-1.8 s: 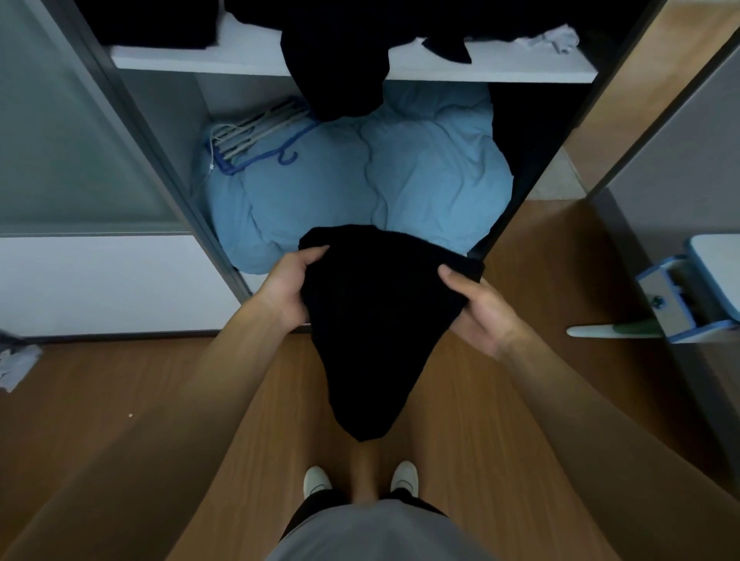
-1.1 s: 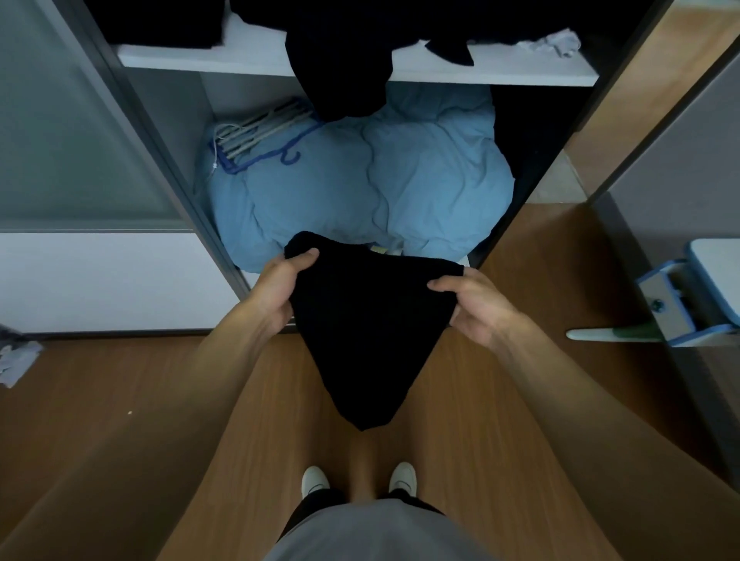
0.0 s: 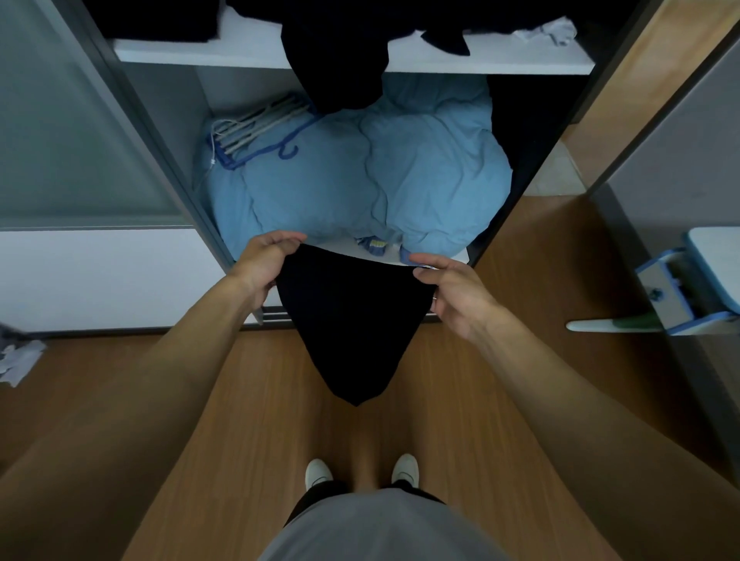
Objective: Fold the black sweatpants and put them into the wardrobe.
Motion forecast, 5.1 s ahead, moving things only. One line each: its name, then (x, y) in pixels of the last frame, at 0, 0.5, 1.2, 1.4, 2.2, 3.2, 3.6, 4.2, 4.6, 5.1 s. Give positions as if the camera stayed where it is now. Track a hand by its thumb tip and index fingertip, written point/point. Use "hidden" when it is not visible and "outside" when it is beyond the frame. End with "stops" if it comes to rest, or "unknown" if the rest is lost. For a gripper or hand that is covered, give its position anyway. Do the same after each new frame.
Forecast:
black sweatpants: (355, 312) (363, 323) (373, 335) (375, 338) (402, 325) (394, 295) (382, 292) (406, 311) (412, 296) (417, 322)
left hand: (295, 246)/(308, 237) (302, 260)/(321, 253) (329, 270)/(336, 261) (339, 297)/(345, 270) (340, 290)/(323, 258) (347, 246)/(359, 236) (318, 229)/(336, 228) (344, 268)/(378, 282) (339, 267)/(375, 296) (376, 286)/(385, 271)
right hand: (413, 276)/(406, 261) (414, 281)/(406, 267) (409, 303)/(404, 282) (418, 314)/(414, 281) (418, 257)/(410, 256) (438, 269)/(435, 252) (410, 258)/(407, 244) (435, 252)/(420, 251) (457, 241)/(433, 237) (462, 238)/(439, 252)

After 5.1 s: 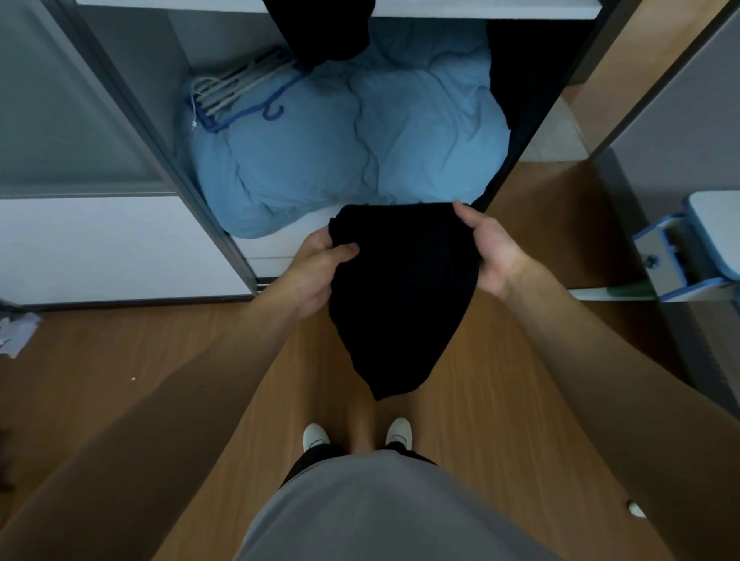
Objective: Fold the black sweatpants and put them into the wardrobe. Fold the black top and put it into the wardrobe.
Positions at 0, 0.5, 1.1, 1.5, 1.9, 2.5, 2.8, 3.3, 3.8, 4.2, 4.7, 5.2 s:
black sweatpants: (402, 287) (372, 284) (393, 300) (393, 301) (418, 259) (454, 114) outside outside outside outside outside outside
left hand: (360, 251)/(370, 235) (331, 234)/(334, 222) (346, 273)/(347, 219) (365, 292)/(364, 239) (369, 232)/(389, 212) (372, 151)/(400, 114) (273, 13)/(300, 6) outside outside outside outside outside
right hand: (449, 199)/(426, 214) (413, 265)/(410, 246) (439, 295)/(464, 236) (446, 283)/(434, 270) (458, 244)/(473, 228) (475, 120)/(470, 120) (427, 10)/(412, 1) outside outside outside outside outside

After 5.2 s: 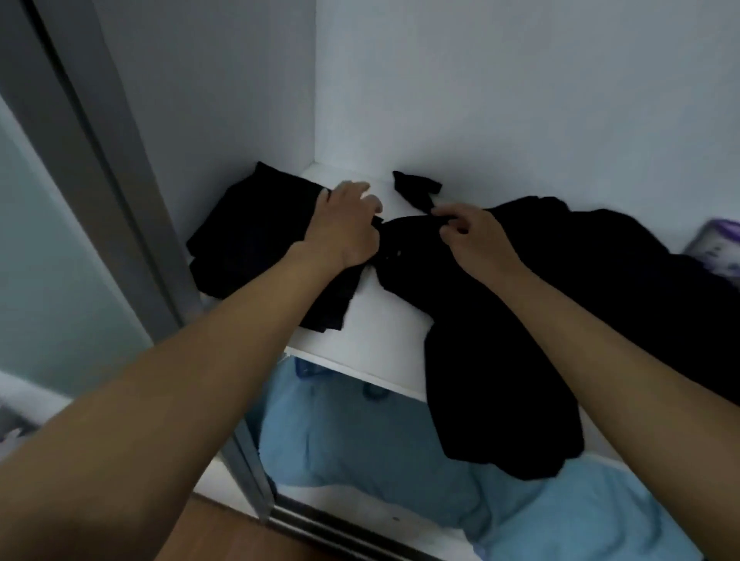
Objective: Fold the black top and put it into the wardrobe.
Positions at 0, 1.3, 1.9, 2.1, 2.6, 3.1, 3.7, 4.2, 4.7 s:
black top: (549, 289) (601, 323) (605, 366) (601, 377) (617, 417) (638, 546) outside outside hidden
left hand: (370, 230)/(376, 206) (550, 347)/(552, 345) (483, 355)/(461, 322) (479, 361)/(465, 365) (505, 434)/(477, 432) (629, 474)/(631, 539) outside outside outside
right hand: (445, 230)/(431, 213) (568, 366)/(558, 356) (597, 489)/(623, 524) (593, 515)/(587, 518) (593, 542)/(581, 541) (563, 486)/(570, 375) outside outside outside

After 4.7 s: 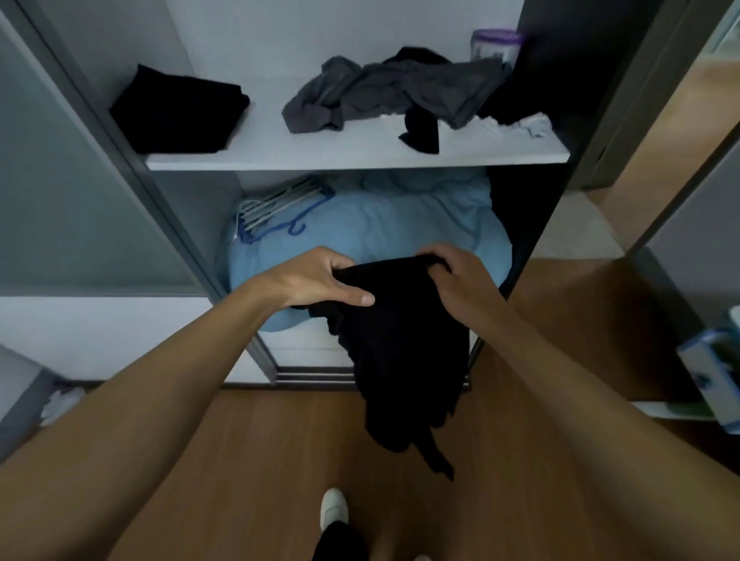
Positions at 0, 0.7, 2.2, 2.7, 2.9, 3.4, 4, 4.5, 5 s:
black top: (405, 341) (409, 443) (372, 405) (330, 396) (313, 378) (312, 364) (316, 402) (318, 387) (342, 374)
left hand: (373, 298)/(359, 296) (398, 274)/(403, 314) (328, 341)/(327, 350) (240, 313)/(259, 316) (228, 314)/(236, 321) (257, 283)/(250, 296) (242, 286)/(229, 306) (264, 330)/(233, 338) (307, 277)/(315, 305)
right hand: (433, 263)/(409, 260) (441, 284)/(437, 268) (366, 304)/(377, 320) (392, 342)/(379, 341) (378, 319)/(371, 329) (385, 292)/(379, 311) (372, 352)/(366, 350) (410, 289)/(427, 328) (381, 282)/(374, 307)

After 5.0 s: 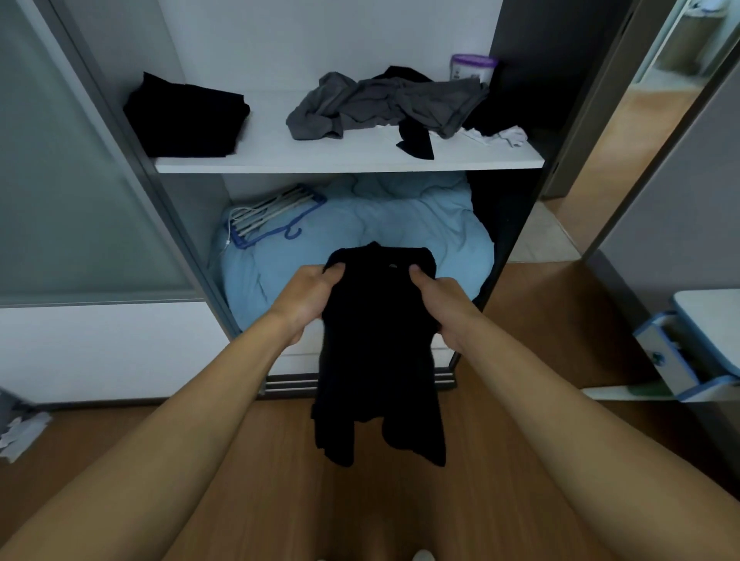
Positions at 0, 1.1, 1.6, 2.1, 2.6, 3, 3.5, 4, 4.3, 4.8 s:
black top: (378, 345) (378, 331) (377, 343) (387, 357) (381, 343) (376, 353) (378, 385) (390, 369) (394, 357) (384, 374)
left hand: (344, 260)/(350, 285) (329, 241)/(343, 263) (336, 236)/(337, 261) (378, 254)/(362, 289) (390, 269)/(370, 299) (385, 280)/(380, 300) (380, 297)/(367, 309) (348, 316)/(350, 303) (366, 304)/(369, 289) (372, 327)/(376, 331)
right hand: (410, 262)/(404, 285) (395, 268)/(397, 269) (419, 240)/(417, 244) (403, 247)/(402, 264) (404, 288)/(376, 265) (398, 283)/(381, 251) (389, 289)/(395, 292) (373, 282)/(390, 290) (367, 273)/(384, 280) (355, 279)/(369, 285)

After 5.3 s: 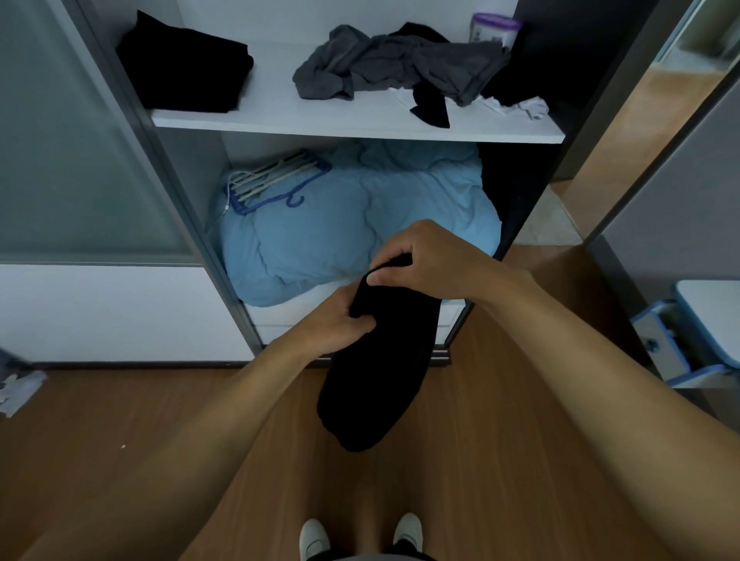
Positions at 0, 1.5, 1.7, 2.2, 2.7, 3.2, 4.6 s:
black top: (382, 353) (357, 373) (357, 365) (356, 352) (360, 346) (378, 358) (373, 355)
left hand: (364, 316)/(377, 310) (307, 333)/(332, 328) (302, 334)/(326, 335) (308, 309)/(327, 307) (317, 313)/(327, 324) (325, 337)/(326, 343) (283, 306)/(282, 316)
right hand: (367, 275)/(367, 276) (383, 326)/(385, 320) (393, 302)/(404, 303) (409, 293)/(419, 288) (403, 287)/(397, 297) (378, 298)/(390, 314) (362, 331)/(377, 325)

